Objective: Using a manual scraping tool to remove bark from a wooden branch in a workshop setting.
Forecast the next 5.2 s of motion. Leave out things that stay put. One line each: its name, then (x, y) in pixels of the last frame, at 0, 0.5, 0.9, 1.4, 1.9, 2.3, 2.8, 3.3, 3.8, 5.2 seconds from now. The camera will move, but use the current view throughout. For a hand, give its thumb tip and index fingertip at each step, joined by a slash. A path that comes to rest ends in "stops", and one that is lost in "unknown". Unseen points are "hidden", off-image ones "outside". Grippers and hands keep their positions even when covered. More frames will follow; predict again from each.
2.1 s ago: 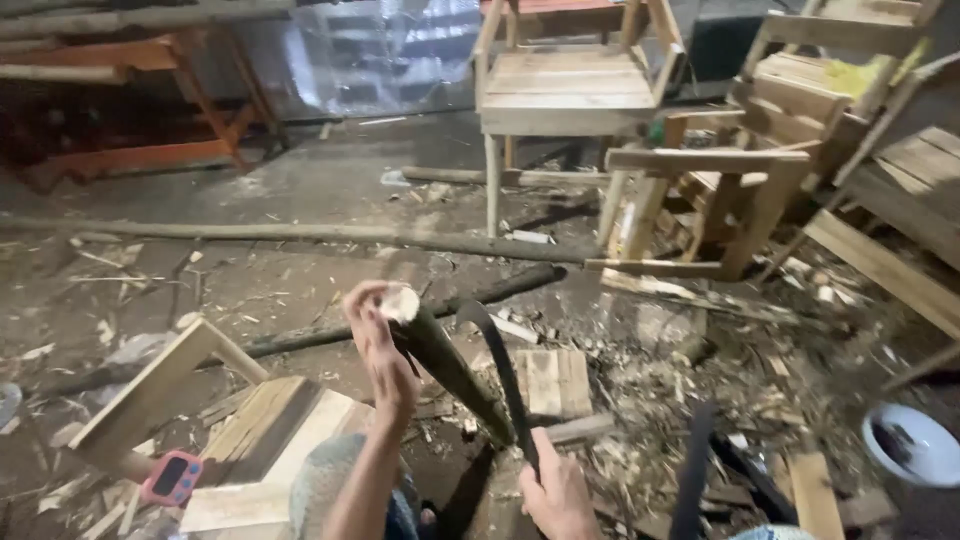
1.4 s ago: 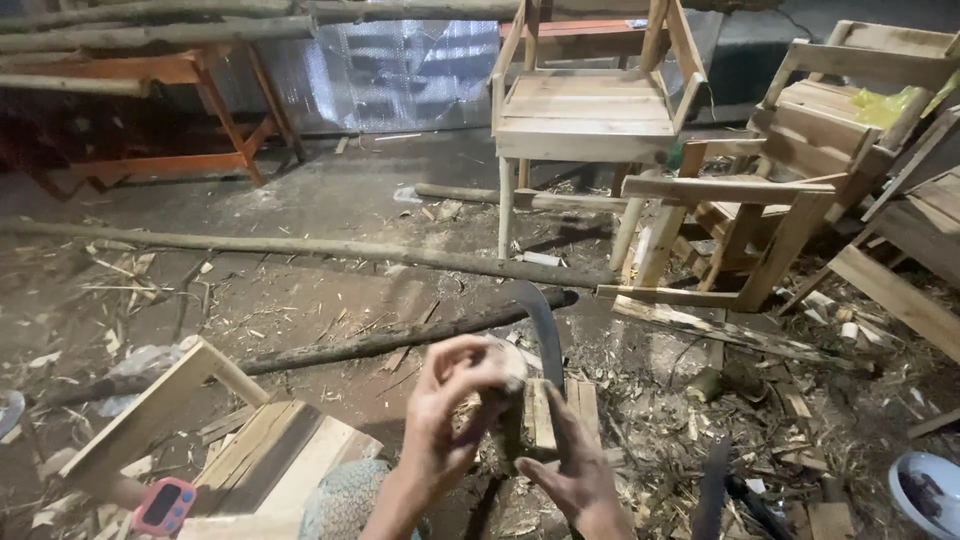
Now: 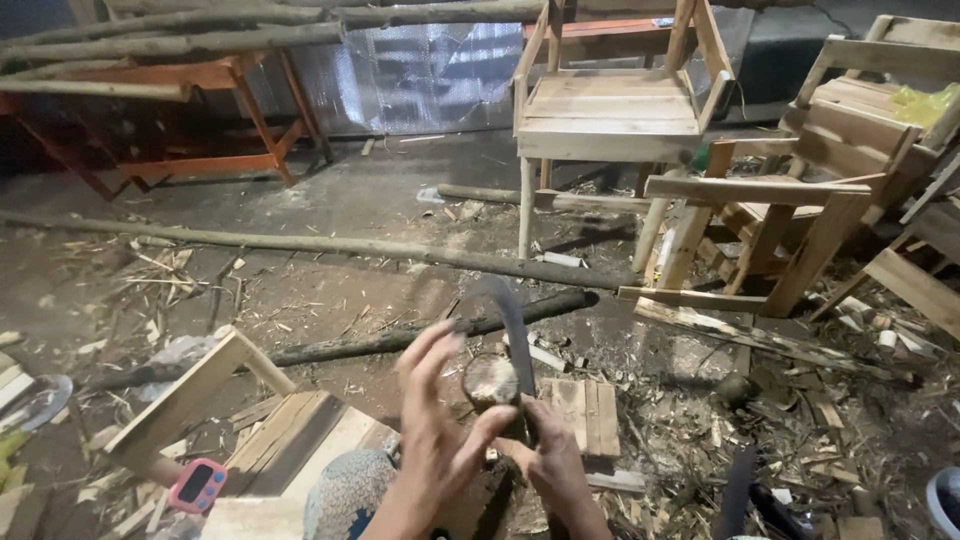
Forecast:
short thick wooden branch: (495, 396) (450, 404) (451, 408) (448, 404) (452, 412) (441, 406) (442, 405) (439, 416) (446, 400) (461, 382)
machete with curved tip: (519, 348) (467, 394) (444, 401) (450, 413) (455, 428) (473, 432) (485, 448) (495, 459) (493, 450) (507, 409)
left hand: (515, 402)/(460, 339) (385, 346)/(393, 322) (374, 366)/(367, 340) (366, 360)/(359, 344) (364, 374)/(356, 344) (358, 365)/(357, 342) (361, 368)/(357, 340) (361, 379)/(360, 354) (375, 362)/(388, 344) (421, 321)/(432, 302)
right hand: (496, 439)/(496, 404) (494, 478)/(499, 464) (470, 497)/(480, 461) (478, 512)/(484, 467) (488, 514)/(484, 471) (507, 532)/(502, 479) (491, 536)/(497, 481) (521, 536)/(517, 509) outside/(500, 490) (522, 479)/(504, 473)

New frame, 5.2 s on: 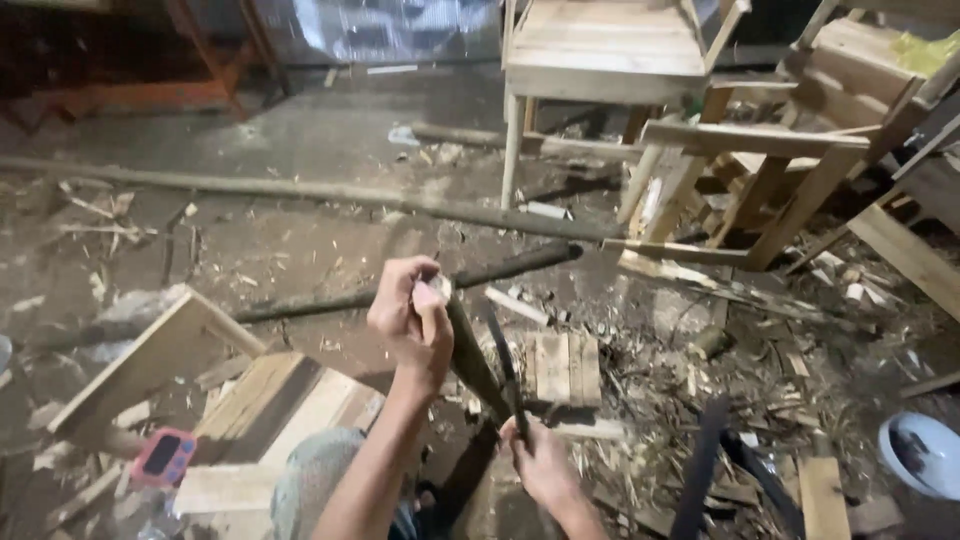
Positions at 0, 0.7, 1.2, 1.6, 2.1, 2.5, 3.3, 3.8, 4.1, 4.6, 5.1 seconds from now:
short thick wooden branch: (470, 357) (472, 360) (454, 362) (444, 372) (445, 385) (437, 378) (429, 368) (431, 370) (429, 373) (435, 381) (435, 383)
machete with curved tip: (507, 375) (518, 412) (491, 381) (442, 377) (436, 390) (442, 387) (496, 415) (434, 398) (437, 382) (436, 381) (454, 395)
left hand: (424, 289)/(436, 267) (423, 287)/(438, 266) (383, 308)/(405, 285) (359, 325)/(377, 303) (357, 342)/(372, 315) (345, 335)/(360, 308) (325, 325)/(332, 301) (333, 327)/(344, 304) (330, 322)/(353, 306) (344, 334)/(359, 316) (341, 335)/(360, 318)
right hand: (521, 445)/(503, 439) (522, 464)/(525, 452) (516, 467)/(510, 441) (476, 466)/(471, 443) (466, 470)/(470, 443) (483, 478)/(480, 439) (502, 454)/(508, 471) (460, 462)/(464, 443) (467, 465)/(472, 444) (467, 469)/(467, 461) (480, 475)/(486, 451)

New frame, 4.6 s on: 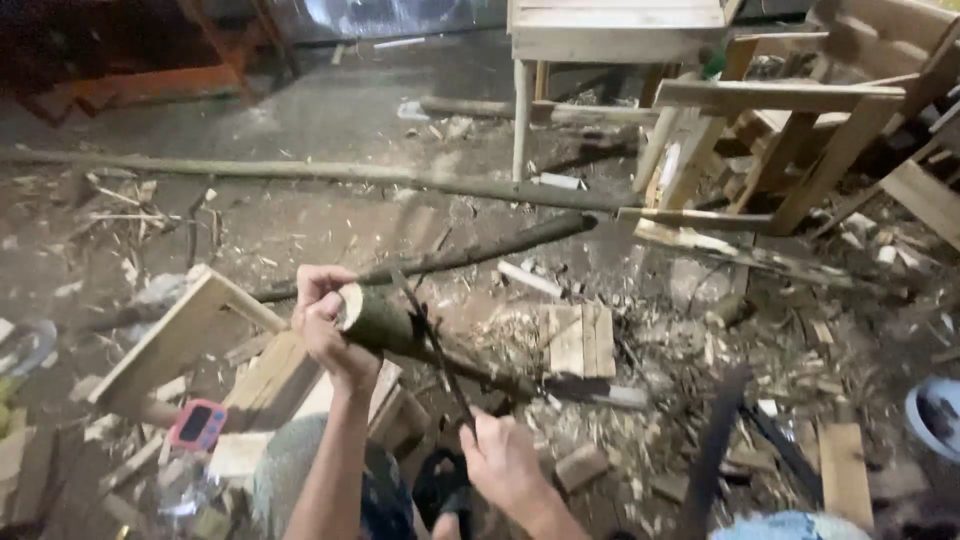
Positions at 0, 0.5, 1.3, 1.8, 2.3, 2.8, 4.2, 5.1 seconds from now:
short thick wooden branch: (427, 348) (427, 349) (421, 341) (417, 345) (396, 324) (410, 321) (454, 335) (444, 329)
machete with curved tip: (435, 349) (455, 363) (445, 351) (512, 397) (524, 370) (522, 368) (519, 409) (525, 407)
left hand: (335, 304)/(349, 286) (331, 305)/(350, 288) (320, 297)/(337, 281) (299, 293)/(322, 280) (377, 299)/(367, 278) (408, 299)/(368, 270) (458, 294)/(403, 265) (446, 290)/(386, 265)
right hand: (467, 432)/(468, 425) (481, 438)/(488, 416) (484, 435)/(485, 409) (528, 438)/(525, 442) (539, 418)/(547, 442) (539, 410)/(528, 432) (513, 459)/(520, 460) (541, 436)/(540, 441)

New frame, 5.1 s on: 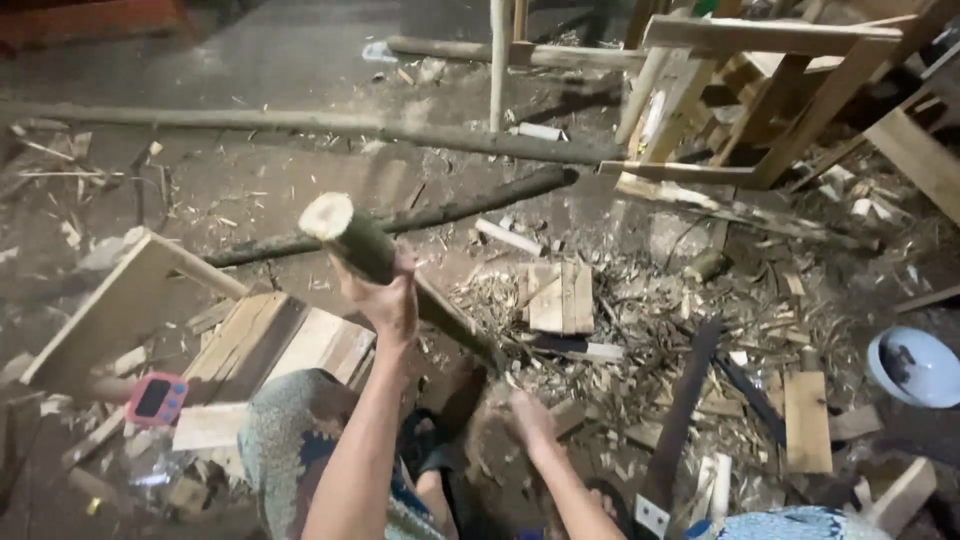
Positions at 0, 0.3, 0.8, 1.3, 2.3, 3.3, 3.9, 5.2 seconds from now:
short thick wooden branch: (411, 291) (409, 295) (413, 309) (409, 296) (398, 311) (408, 313) (416, 305) (451, 277)
machete with curved tip: (502, 366) (506, 353) (432, 321) (407, 314) (467, 332) (460, 318) (450, 319) (521, 342)
left hand: (412, 250)/(344, 225) (396, 263)/(364, 232) (331, 300)/(316, 254) (307, 294)/(305, 255) (278, 309)/(294, 266) (299, 304)/(308, 263) (304, 298)/(317, 254) (391, 187)/(396, 156)
right hand: (519, 393)/(518, 398) (514, 404)/(523, 375) (459, 399)/(453, 411) (445, 388)/(448, 386) (492, 393)/(488, 386) (479, 391)/(471, 395) (488, 401)/(487, 371) (529, 440)/(540, 371)

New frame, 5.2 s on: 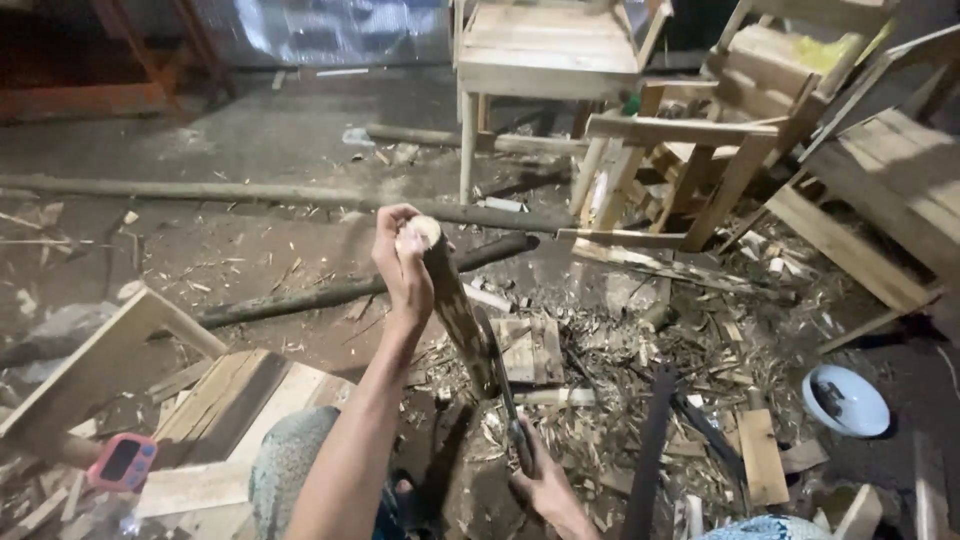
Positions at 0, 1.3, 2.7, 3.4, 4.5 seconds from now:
short thick wooden branch: (458, 312) (467, 321) (456, 314) (471, 328) (442, 291)
machete with curved tip: (504, 387) (555, 300) (498, 384) (516, 412) (511, 296)
left hand: (412, 237)/(418, 213) (440, 244)/(446, 222) (428, 243)/(431, 216) (451, 266)/(453, 236) (431, 245)/(432, 212)
right hand: (513, 482)/(522, 415) (560, 462)/(586, 390) (522, 481)/(515, 410) (540, 506)/(527, 440) (519, 433)/(528, 357)

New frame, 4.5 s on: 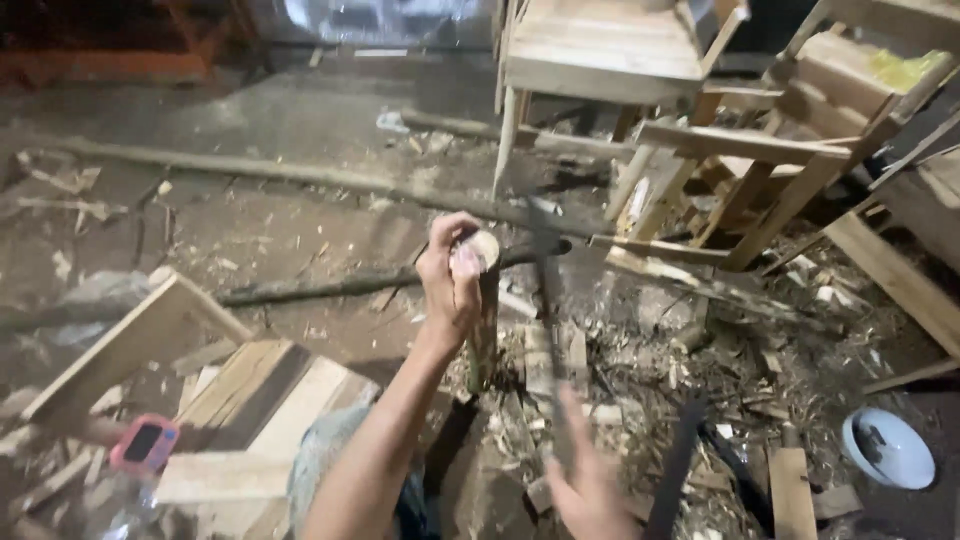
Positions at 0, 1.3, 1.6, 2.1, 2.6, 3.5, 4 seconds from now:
short thick wooden branch: (482, 312) (489, 338) (476, 320) (455, 289) (453, 296) (531, 383) (493, 450)
machete with curved tip: (549, 315) (516, 401) (505, 399) (522, 387) (555, 340) (546, 401) (542, 428)
left hand: (473, 262)/(476, 225) (467, 310)/(468, 268) (461, 275)/(463, 242) (390, 217)/(403, 197) (378, 220)/(397, 202) (515, 364)/(543, 342) (520, 395)/(526, 406)
right hand: (548, 462)/(564, 383) (523, 494)/(521, 419) (523, 457)/(514, 422) (550, 485)/(538, 413) (555, 478)/(569, 402) unknown

